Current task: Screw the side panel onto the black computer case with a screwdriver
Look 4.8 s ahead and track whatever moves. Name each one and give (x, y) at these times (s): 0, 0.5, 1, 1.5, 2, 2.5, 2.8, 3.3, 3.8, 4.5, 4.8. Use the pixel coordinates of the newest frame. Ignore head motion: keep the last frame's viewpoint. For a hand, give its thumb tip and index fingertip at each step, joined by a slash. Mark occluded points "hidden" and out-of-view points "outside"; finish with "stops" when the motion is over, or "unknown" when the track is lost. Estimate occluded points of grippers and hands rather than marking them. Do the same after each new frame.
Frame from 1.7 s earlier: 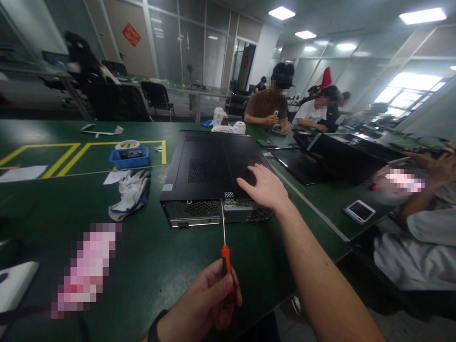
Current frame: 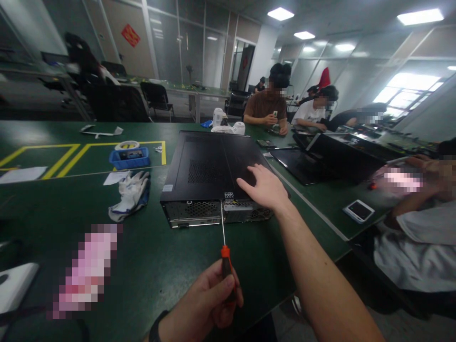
left hand: (236, 277)/(235, 283) (233, 274)/(239, 281) (231, 271)/(242, 283) (232, 271)/(241, 282) (234, 279)/(233, 283) (232, 274)/(240, 282) (233, 271)/(232, 280) (236, 277)/(235, 282) (228, 271)/(241, 284) stops

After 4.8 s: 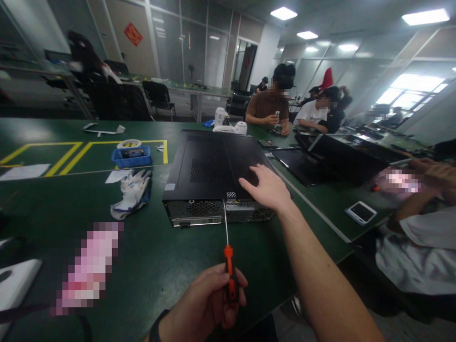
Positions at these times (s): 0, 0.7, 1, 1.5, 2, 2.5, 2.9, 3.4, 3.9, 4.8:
left hand: (231, 271)/(242, 282) (232, 273)/(244, 281) (237, 278)/(238, 281) (238, 279)/(238, 282) (236, 275)/(244, 282) (233, 271)/(243, 280) (230, 268)/(238, 280) (231, 267)/(237, 279) (234, 272)/(234, 281) (234, 266)/(241, 271)

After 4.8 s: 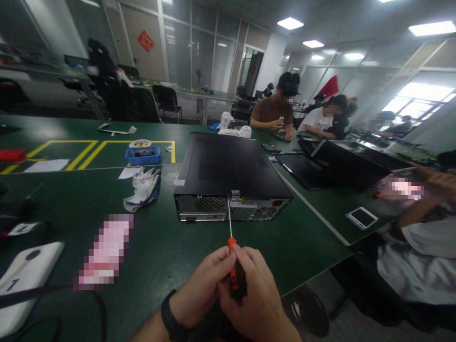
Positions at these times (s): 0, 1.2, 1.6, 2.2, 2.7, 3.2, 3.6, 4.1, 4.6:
orange and black screwdriver: (232, 243) (261, 241) (319, 197) (292, 195) (286, 183) (286, 184) (286, 189) (291, 192) (286, 195)
black computer case: (227, 175) (227, 175) (228, 177) (221, 179) (216, 176) stops
left hand: (237, 253)/(243, 259) (186, 198)/(172, 193) (191, 187)/(182, 182) (176, 181)/(175, 177) (174, 189)/(170, 181) unknown
right hand: (228, 281)/(234, 247) (259, 267)/(266, 247) (306, 204)/(305, 198) (286, 198)/(283, 199) (282, 184)/(279, 186) (282, 185)/(280, 188) (283, 187)/(281, 188) (280, 197)/(284, 192) (264, 205)/(277, 197)

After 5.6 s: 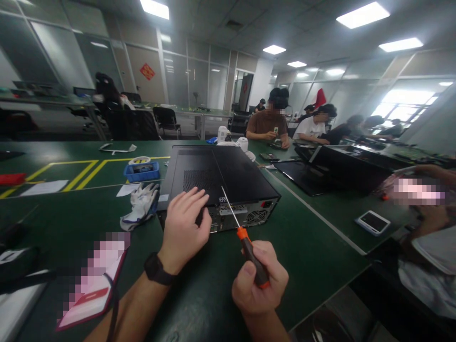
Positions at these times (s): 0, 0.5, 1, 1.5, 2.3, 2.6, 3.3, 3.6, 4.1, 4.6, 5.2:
orange and black screwdriver: (242, 234) (241, 246) (239, 244) (235, 245) (233, 246) stops
left hand: (203, 209)/(208, 195) (213, 209)/(215, 198) stops
right hand: (247, 262)/(257, 249) (253, 272)/(256, 261) (250, 269)/(253, 255) (247, 271)/(245, 262) (244, 274)/(243, 262) (242, 273)/(243, 262) (240, 275)/(241, 264) (241, 272)/(240, 264) (243, 272)/(242, 263) (243, 272)/(244, 261) (240, 275)/(242, 263)

